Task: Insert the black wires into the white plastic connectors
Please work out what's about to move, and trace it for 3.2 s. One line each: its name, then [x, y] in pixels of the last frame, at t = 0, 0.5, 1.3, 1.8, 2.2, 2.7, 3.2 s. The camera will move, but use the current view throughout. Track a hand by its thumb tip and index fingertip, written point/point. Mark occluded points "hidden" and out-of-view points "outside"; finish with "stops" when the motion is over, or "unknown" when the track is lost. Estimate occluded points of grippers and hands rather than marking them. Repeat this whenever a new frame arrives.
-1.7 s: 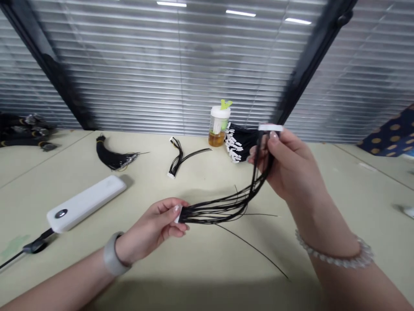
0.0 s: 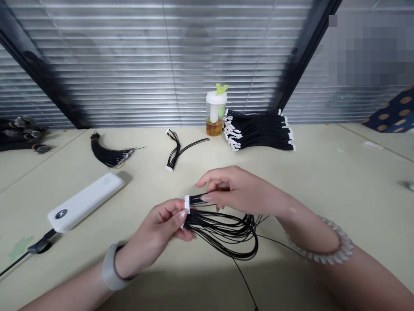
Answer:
black wire harness with white connectors: [223, 229] [210, 214] [181, 133] [187, 147] [185, 145] [180, 142] [176, 139]
left hand: [191, 213]/[193, 218] [188, 203]/[186, 208] [165, 145]/[163, 147] [177, 162]/[172, 156] [176, 159]/[174, 154] unknown
right hand: [206, 198]/[196, 191] [219, 208]/[204, 189] [254, 127]/[251, 123] [249, 135]/[249, 129] [228, 167]/[228, 160] stops

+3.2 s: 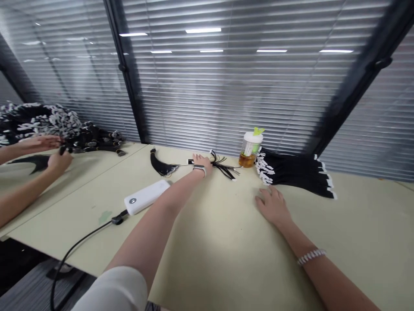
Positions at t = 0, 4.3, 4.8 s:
black wire harness with white connectors and loose ends: hidden [93, 180] [112, 159]
left hand: [216, 165]/[214, 159] [136, 194]/[136, 189] unknown

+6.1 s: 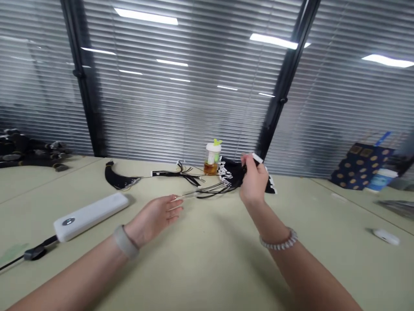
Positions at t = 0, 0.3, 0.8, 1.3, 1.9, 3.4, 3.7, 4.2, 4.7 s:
black wire harness with white connectors and loose ends: [234, 180] [236, 196] [203, 219] [200, 222] [197, 219] [194, 208] [194, 216] [202, 197] [221, 118]
left hand: [176, 197]/[178, 197] [191, 204]/[196, 207] [185, 218]/[180, 226] [173, 207]/[173, 208] [177, 212]/[177, 213] [167, 205]/[167, 207] [175, 215]/[175, 220] [192, 189]/[181, 193] [199, 148]/[194, 148]
right hand: [248, 156]/[244, 156] [200, 198]/[192, 190] [230, 215]/[223, 215] [237, 214]/[231, 210] [228, 212]/[219, 196] [243, 215]/[230, 202] [245, 208]/[235, 188] [276, 155]/[268, 133] unknown

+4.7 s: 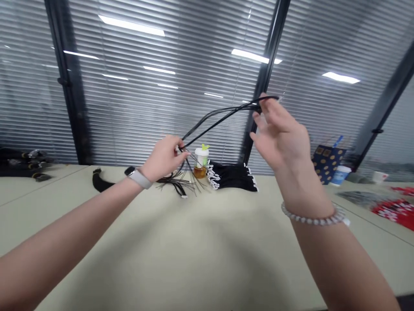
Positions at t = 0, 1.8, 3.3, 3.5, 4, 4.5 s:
black wire harness with white connectors and loose ends: [206, 128] [194, 227] [193, 234] [193, 234] [193, 238] [192, 231]

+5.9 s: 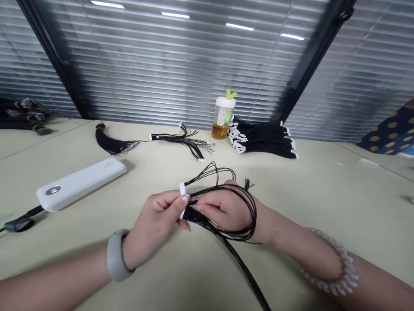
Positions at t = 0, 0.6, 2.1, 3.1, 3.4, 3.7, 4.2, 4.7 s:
black wire harness with white connectors and loose ends: [217, 219] [215, 217] [217, 224] [221, 248] [219, 251] [220, 253] [220, 253] [222, 255]
left hand: [191, 200]/[192, 216] [190, 197]/[193, 211] [192, 195]/[192, 208] [199, 203]/[200, 217] [198, 205]/[198, 224] [200, 207]/[199, 226] [201, 208]/[195, 230] [203, 209]/[207, 223]
right hand: [201, 205]/[214, 220] [217, 207]/[221, 214] [239, 141]/[233, 132] [216, 198]/[215, 201] [217, 203]/[212, 210] [216, 205]/[211, 212] [219, 212]/[211, 215] [215, 208]/[215, 213]

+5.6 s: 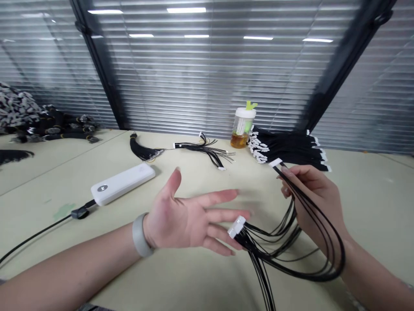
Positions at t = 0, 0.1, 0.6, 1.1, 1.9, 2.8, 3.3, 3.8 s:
black wire harness with white connectors and loose ends: [285, 244] [285, 244] [282, 246] [274, 245] [250, 256] [248, 256] [246, 259] [247, 263]
left hand: [180, 167]/[238, 193] [180, 167]/[239, 195] [183, 171]/[240, 196] [227, 223]/[240, 217] [232, 226]/[225, 233] [230, 222]/[221, 234] [231, 227]/[224, 242] [231, 229]/[225, 241]

